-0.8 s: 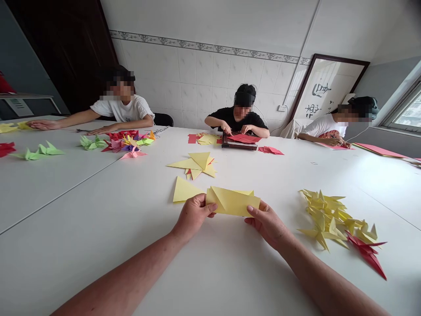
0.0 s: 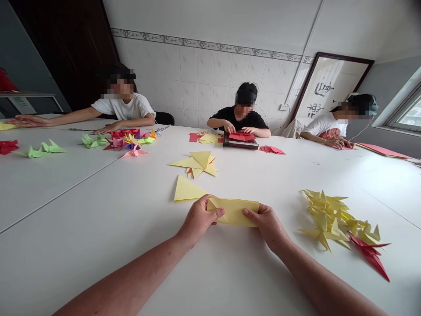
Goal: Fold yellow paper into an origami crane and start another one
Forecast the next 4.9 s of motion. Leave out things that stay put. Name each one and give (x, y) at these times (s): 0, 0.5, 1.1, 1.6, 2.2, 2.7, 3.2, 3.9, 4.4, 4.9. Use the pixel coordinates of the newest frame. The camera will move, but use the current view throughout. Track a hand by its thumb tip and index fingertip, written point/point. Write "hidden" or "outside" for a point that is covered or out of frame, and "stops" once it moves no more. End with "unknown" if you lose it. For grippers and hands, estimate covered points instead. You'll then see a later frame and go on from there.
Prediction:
left hand: (226, 208)/(223, 204) (223, 207)/(218, 208) (224, 206)/(218, 207) (223, 206)/(215, 210) (219, 205)/(206, 211) (218, 204)/(203, 210) stops
right hand: (243, 209)/(239, 210) (243, 209)/(238, 210) (244, 206)/(239, 209) (247, 204)/(244, 213) (246, 205)/(247, 213) (246, 205)/(247, 215) (246, 205)/(249, 216) (245, 205)/(247, 214) stops

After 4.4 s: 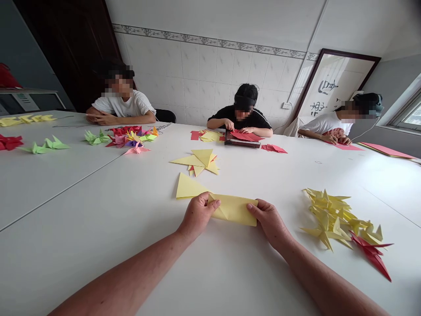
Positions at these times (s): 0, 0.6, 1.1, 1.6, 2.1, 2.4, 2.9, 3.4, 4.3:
left hand: (219, 202)/(202, 207) (218, 202)/(202, 206) (219, 201)/(202, 206) (218, 202)/(202, 206) (214, 211)/(204, 209) (212, 212)/(203, 209) stops
right hand: (247, 203)/(247, 211) (247, 203)/(246, 210) (248, 202)/(250, 213) (248, 202)/(255, 214) (246, 212)/(259, 216) (246, 213)/(257, 217) stops

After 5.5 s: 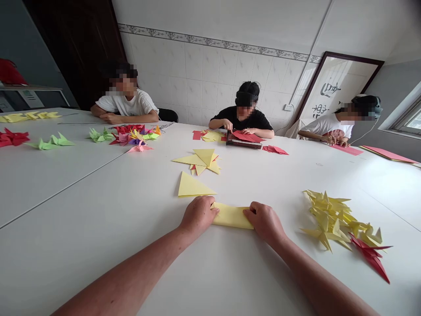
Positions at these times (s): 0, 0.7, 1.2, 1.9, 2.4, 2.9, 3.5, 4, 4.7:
yellow paper sheet: (233, 216) (233, 216) (233, 216) (234, 218) (225, 216) (228, 217) (228, 218) (239, 219) (231, 202)
left hand: (212, 212)/(205, 208) (212, 211)/(205, 208) (213, 210)/(205, 208) (212, 216)/(221, 221) (214, 232)/(228, 228) (204, 240)/(228, 225) (186, 234)/(197, 229) (229, 226)/(227, 222) (222, 201)/(223, 212)
right hand: (249, 212)/(255, 219) (249, 212)/(256, 219) (248, 211)/(255, 219) (248, 212)/(250, 212) (245, 220)/(237, 223) (253, 236)/(232, 228) (267, 243)/(249, 237) (264, 239)/(257, 235) (234, 207)/(225, 206)

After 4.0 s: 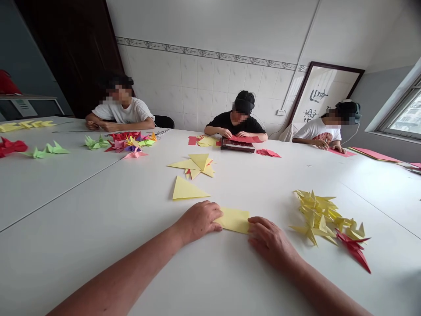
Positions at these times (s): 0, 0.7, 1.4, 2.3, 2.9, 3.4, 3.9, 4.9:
yellow paper sheet: (232, 219) (223, 202) (216, 214) (223, 217) (223, 222) (223, 223) (221, 220) (220, 226)
left hand: (222, 226)/(220, 223) (213, 201)/(215, 212) (211, 206)/(211, 206) (219, 211)/(220, 210) (215, 205)/(217, 204) (220, 217)/(221, 200) (219, 213)/(214, 221) (218, 215)/(205, 222)
right hand: (254, 237)/(248, 234) (224, 207)/(217, 206) (225, 209)/(225, 209) (228, 212)/(223, 208) (230, 214)/(228, 216) (227, 213)/(226, 215) (229, 214)/(232, 206) (228, 214)/(233, 220)

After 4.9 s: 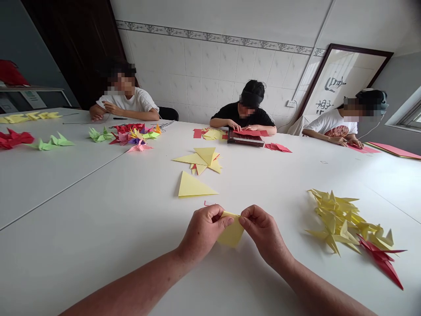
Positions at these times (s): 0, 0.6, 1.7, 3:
yellow paper sheet: (231, 229) (231, 228) (235, 226) (236, 222)
left hand: (229, 218)/(214, 225) (227, 215)/(212, 223) (229, 221)/(224, 229) (225, 216)/(233, 206)
right hand: (239, 217)/(245, 224) (239, 216)/(244, 224) (242, 214)/(245, 221) (246, 210)/(249, 217)

